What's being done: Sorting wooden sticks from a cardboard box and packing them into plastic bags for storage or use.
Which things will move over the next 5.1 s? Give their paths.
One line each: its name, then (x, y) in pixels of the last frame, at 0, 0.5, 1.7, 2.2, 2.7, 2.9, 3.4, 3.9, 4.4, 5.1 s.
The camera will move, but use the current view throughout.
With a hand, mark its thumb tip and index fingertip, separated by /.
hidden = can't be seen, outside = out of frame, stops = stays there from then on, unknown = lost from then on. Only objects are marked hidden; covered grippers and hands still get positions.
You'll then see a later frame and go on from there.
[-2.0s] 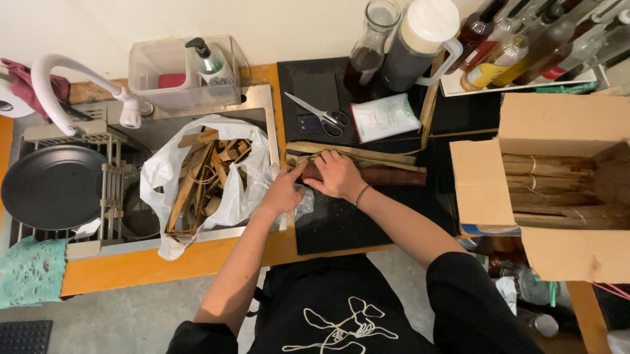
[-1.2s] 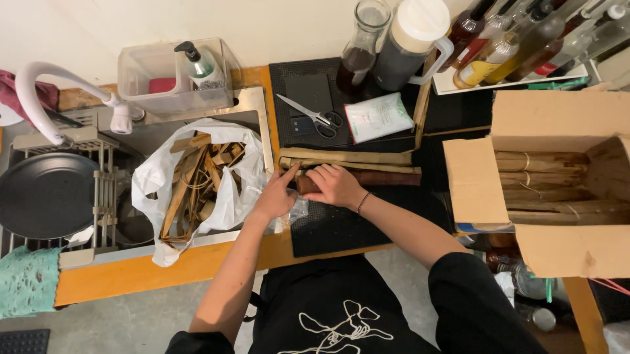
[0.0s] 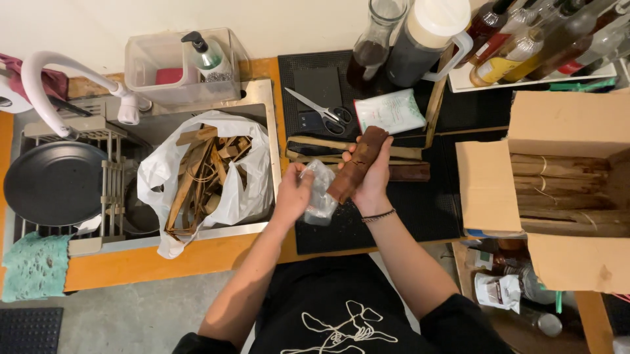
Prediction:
brown cylindrical stick: (357, 165) (354, 165) (328, 176) (321, 194) (327, 187) (319, 200) (314, 210) (327, 213) (329, 212) (336, 216)
small clear plastic bag: (318, 193) (324, 195) (320, 192) (324, 203) (327, 191) (324, 198) (315, 204) (328, 207) (329, 207) (342, 206)
left hand: (310, 172)/(310, 175) (306, 175)/(329, 173) (329, 210)/(326, 158) (324, 226)/(326, 173) (316, 194)/(319, 169) (302, 195)/(314, 167) (303, 221)/(317, 180) (317, 216)/(330, 178) (317, 215)/(332, 178) (347, 196)/(355, 178)
right hand: (394, 139)/(361, 140) (387, 155)/(354, 150) (340, 191)/(331, 170) (341, 186)/(340, 176) (347, 183)/(334, 171) (347, 185)/(333, 172) (391, 176)/(389, 168) (371, 179)/(379, 153) (379, 189)/(385, 164) (378, 188)/(388, 166)

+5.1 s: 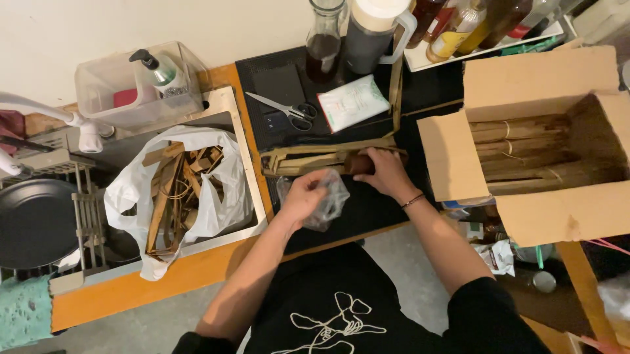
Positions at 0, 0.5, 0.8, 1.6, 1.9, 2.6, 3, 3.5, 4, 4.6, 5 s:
brown cylindrical stick: (366, 163) (368, 158) (377, 144) (332, 160) (298, 183) (227, 230) (190, 271) hidden hidden hidden hidden
small clear plastic bag: (321, 202) (322, 196) (322, 194) (302, 193) (280, 194) (273, 205) (275, 205) (267, 210) (315, 211) (303, 237) (319, 190)
left hand: (324, 191)/(330, 171) (336, 186)/(337, 170) (335, 187)/(336, 170) (304, 200)/(298, 159) (280, 202)/(265, 160) (256, 204)/(263, 167) (250, 207)/(260, 176) (219, 211)/(234, 193) (310, 185)/(314, 173) (364, 168)/(359, 164) (309, 249)/(305, 170)
right hand: (355, 178)/(362, 154) (359, 176)/(362, 151) (370, 169)/(368, 143) (356, 154)/(343, 139) (314, 164)/(309, 149) (269, 202)/(268, 175) (287, 186)/(285, 179) (292, 173)/(291, 176) (290, 192)/(282, 190) (297, 198)/(285, 174) (344, 125)/(337, 142)

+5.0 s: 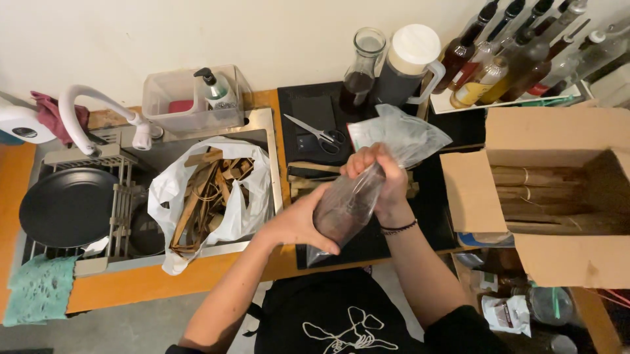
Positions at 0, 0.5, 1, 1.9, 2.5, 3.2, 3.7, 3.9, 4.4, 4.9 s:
small clear plastic bag: (352, 200) (350, 211) (334, 210) (329, 217) (331, 214) (322, 218) (310, 210) (320, 212) (322, 228) (320, 232)
left hand: (336, 252)/(340, 182) (348, 259)/(343, 196) (343, 234)/(320, 183) (335, 209)/(324, 191) (342, 222)/(336, 195) (309, 191)/(307, 177) (295, 174)/(301, 194) (268, 158)/(270, 190) (310, 192)/(309, 195) (294, 190)/(299, 189)
right hand: (382, 145)/(374, 160) (354, 159)/(350, 173) (329, 198)/(320, 202) (322, 213)/(322, 205) (324, 225)/(314, 194) (323, 213)/(317, 219) (309, 222)/(308, 220) (318, 239)/(324, 234) (317, 216)/(313, 210) (320, 210)/(323, 221)

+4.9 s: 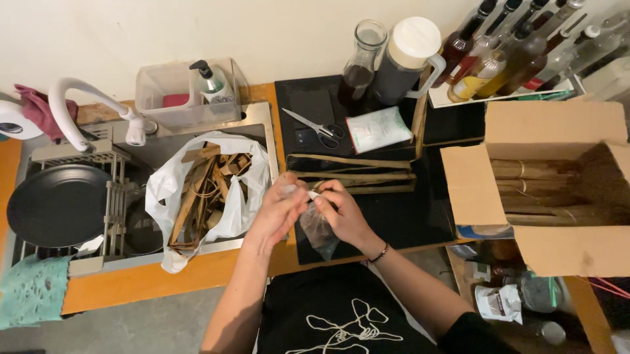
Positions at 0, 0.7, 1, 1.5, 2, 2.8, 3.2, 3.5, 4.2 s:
small clear plastic bag: (317, 225) (328, 227) (328, 229) (333, 222) (329, 218) (321, 216) stops
left hand: (291, 183)/(295, 182) (325, 201)/(323, 197) (330, 207)/(329, 203) (330, 203)/(329, 197) (324, 197)/(325, 193) (321, 203)/(324, 193) (322, 200)/(323, 192) (324, 199)/(323, 189) (322, 203)/(315, 195)
right hand: (316, 203)/(320, 214) (347, 214)/(343, 211) (341, 219)/(340, 206) (340, 214)/(340, 202) (338, 192)/(340, 176) (332, 198)/(350, 157) (330, 198)/(350, 154) (331, 198)/(345, 161) (330, 206)/(337, 172)

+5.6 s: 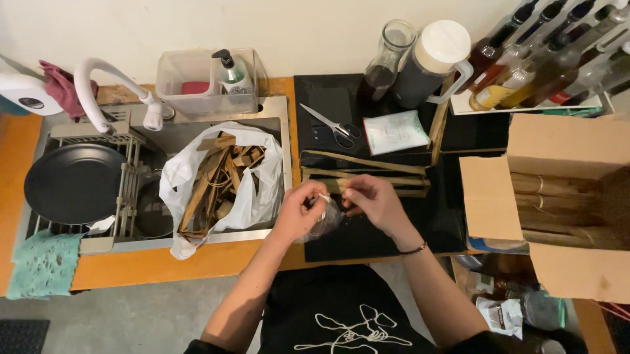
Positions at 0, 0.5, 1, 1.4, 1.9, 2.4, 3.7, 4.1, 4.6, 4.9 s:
small clear plastic bag: (324, 219) (326, 222) (328, 219) (331, 217) (330, 210) (329, 216) (337, 211) (399, 255) outside outside
left hand: (323, 199)/(324, 193) (330, 205)/(330, 200) (331, 203)/(328, 196) (341, 208)/(332, 202) (339, 204)/(340, 197) (339, 204)/(341, 195) (340, 209)/(340, 200) (391, 248)/(385, 240) outside outside
right hand: (350, 192)/(344, 187) (333, 197)/(331, 199) (337, 196)/(332, 195) (341, 193)/(340, 196) (341, 191)/(339, 192) (339, 196)/(335, 188) (337, 197)/(337, 191) (387, 233)/(383, 233) outside outside

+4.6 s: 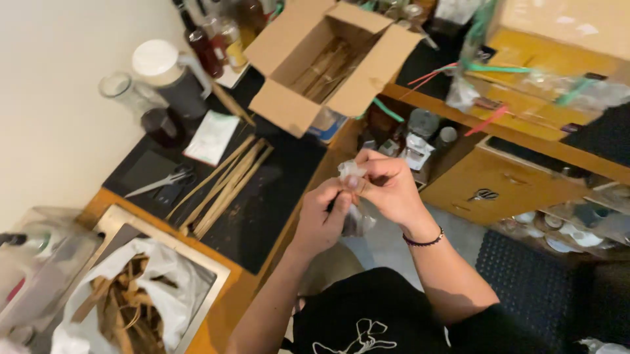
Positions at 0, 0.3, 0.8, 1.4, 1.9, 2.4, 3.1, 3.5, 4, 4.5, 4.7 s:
small clear plastic bag: (354, 208) (492, 178) outside outside outside outside outside hidden hidden hidden hidden
dried leaf wrapper strips: (224, 186) (224, 186) (224, 186) (224, 186) (224, 186) (224, 186) (224, 186) (224, 186) (224, 186) (207, 207) (207, 202)
left hand: (352, 191)/(353, 197) (475, 166)/(473, 167) outside outside outside outside (534, 102)/(531, 93) (360, 199)/(354, 194) (255, 280)/(247, 277) (194, 282)/(192, 278) (185, 273)/(185, 268)
right hand: (350, 179)/(352, 180) (467, 188)/(464, 148) (626, 181)/outside outside outside outside (533, 101)/(529, 101) (368, 195)/(364, 192) (209, 221)/(165, 191) (213, 221)/(193, 207) (206, 215)/(198, 205)

